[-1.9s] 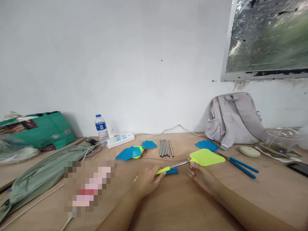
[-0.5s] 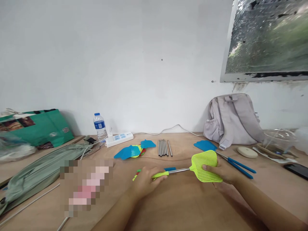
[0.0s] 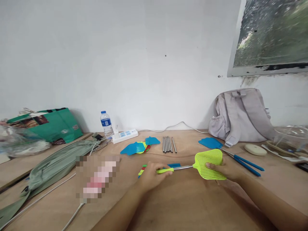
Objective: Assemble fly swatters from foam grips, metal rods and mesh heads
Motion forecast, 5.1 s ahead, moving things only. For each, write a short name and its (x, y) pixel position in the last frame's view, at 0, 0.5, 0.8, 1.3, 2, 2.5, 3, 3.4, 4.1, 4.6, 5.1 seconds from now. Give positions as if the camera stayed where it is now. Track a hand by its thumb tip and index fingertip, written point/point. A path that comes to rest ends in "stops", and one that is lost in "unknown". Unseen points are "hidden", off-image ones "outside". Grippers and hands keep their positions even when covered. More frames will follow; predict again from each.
yellow-green fly swatter: (188, 167) (184, 166) (184, 167) (180, 164) (177, 151) (173, 133) (177, 147) (176, 149) (177, 150) (179, 153) (185, 156)
left hand: (171, 172)/(172, 171) (166, 169)/(166, 170) (166, 169)/(164, 172) (163, 164)/(162, 166) (157, 157)/(157, 158) (138, 148)/(139, 149) (147, 154)/(148, 156) (147, 155)/(147, 158) (147, 156)/(147, 158) (149, 160)/(152, 157) unknown
right hand: (205, 164)/(201, 162) (200, 166)/(196, 164) (200, 168)/(195, 166) (197, 167)/(192, 162) (203, 152)/(199, 145) (232, 140)/(230, 137) (207, 149)/(205, 140) (208, 148)/(205, 143) (206, 151)/(205, 145) (209, 154)/(208, 151) (203, 156)/(197, 156)

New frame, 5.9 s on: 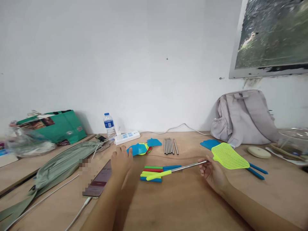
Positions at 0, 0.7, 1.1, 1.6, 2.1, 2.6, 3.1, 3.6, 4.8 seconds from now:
yellow-green fly swatter: (193, 165) (193, 164) (195, 166) (198, 162) (208, 164) (214, 158) (221, 159) (216, 157) (199, 149)
left hand: (131, 149)/(127, 150) (178, 173)/(179, 176) (183, 173)/(180, 184) (174, 171)/(172, 179) (174, 170)/(172, 174) (158, 163)/(156, 168) (153, 160)/(151, 162) (147, 158)/(146, 159) (125, 153)/(117, 158)
right hand: (206, 156)/(200, 161) (206, 151)/(203, 158) (207, 149)/(204, 156) (226, 143)/(227, 151) (234, 145)/(238, 161) (265, 144)/(272, 159) (291, 150)/(298, 160) (288, 149)/(298, 159) (259, 145)/(261, 149)

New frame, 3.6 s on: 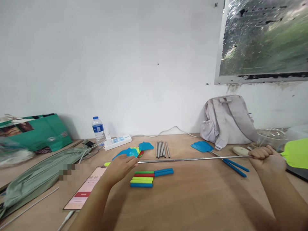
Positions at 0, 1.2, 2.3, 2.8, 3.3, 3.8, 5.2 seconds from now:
yellow-green fly swatter: (205, 158) (189, 152) (166, 165) (168, 160) (169, 163) (171, 165) (182, 153)
left hand: (138, 164)/(137, 164) (115, 160)/(106, 165) unknown
right hand: (264, 148)/(272, 157) (241, 145)/(243, 149) (238, 163)/(235, 156) (212, 156)/(211, 152) (198, 158)/(196, 154) (185, 164)/(183, 160) (175, 171)/(169, 171)

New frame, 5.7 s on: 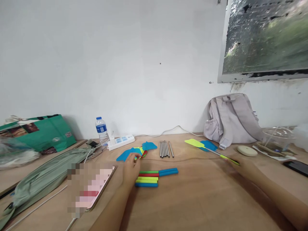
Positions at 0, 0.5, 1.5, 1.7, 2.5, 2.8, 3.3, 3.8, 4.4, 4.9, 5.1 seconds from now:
yellow-green fly swatter: (207, 151) (221, 151) (220, 151) (221, 150) (223, 152) stops
telescopic metal rod: (171, 149) (171, 149) (171, 149) (171, 149) (171, 149) (171, 148) (191, 150) (201, 172) (201, 173) (208, 183) (205, 180)
blue foam grip: (168, 171) (168, 171) (168, 171) (168, 171) (168, 171) (168, 171) (170, 172) (172, 171) (176, 173) (187, 183) (185, 182)
left hand: (138, 158)/(141, 157) (134, 159)/(136, 158) (137, 159)/(138, 161) (136, 160)/(138, 160) (152, 164)/(154, 165) (171, 176)/(171, 170) (169, 175)/(171, 172) (169, 173)/(171, 174) (171, 174)/(175, 172) (185, 189)/(191, 183) (183, 186)/(188, 181)

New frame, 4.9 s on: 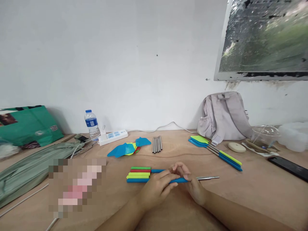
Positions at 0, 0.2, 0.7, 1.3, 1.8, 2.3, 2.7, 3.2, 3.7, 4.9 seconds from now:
telescopic metal rod: (200, 179) (197, 176) (180, 169) (176, 175) (177, 182) (177, 177) (184, 171) (193, 161) (183, 160) (187, 162)
blue foam grip: (178, 181) (176, 179) (158, 173) (163, 177) (166, 181) (162, 178) (173, 167) (201, 150) (216, 169) (213, 163)
blue mesh swatter head: (124, 150) (124, 150) (124, 150) (124, 150) (124, 150) (123, 150) (122, 150) (122, 148) (152, 158) (158, 161)
left hand: (176, 185)/(182, 179) (175, 182)/(180, 177) (160, 175)/(163, 171) (167, 181)/(168, 177) (168, 185)/(168, 183) unknown
right hand: (184, 175)/(176, 171) (181, 173)/(174, 173) (183, 165)/(190, 173) (178, 178)/(179, 181) (175, 184)/(173, 182) (175, 180)/(175, 182) (177, 175)/(186, 178) (190, 155)/(191, 166) (189, 160)/(189, 161) (197, 160)/(194, 162)

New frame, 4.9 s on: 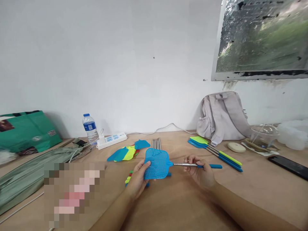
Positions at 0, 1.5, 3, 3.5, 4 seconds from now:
telescopic metal rod: (186, 164) (189, 164) (193, 164) (185, 165) (177, 167)
blue foam grip: (211, 166) (216, 166) (222, 149) (228, 148) (232, 148)
blue mesh swatter head: (157, 164) (160, 162) (146, 204) (123, 201) (100, 205)
left hand: (152, 162)/(152, 161) (161, 167)/(157, 151) (176, 177)/(169, 190) (150, 180)/(152, 186) (130, 189)/(130, 194)
right hand: (196, 162)/(193, 165) (195, 161)/(195, 163) (209, 149)/(213, 150) (215, 149)/(218, 149) (218, 149)/(221, 149)

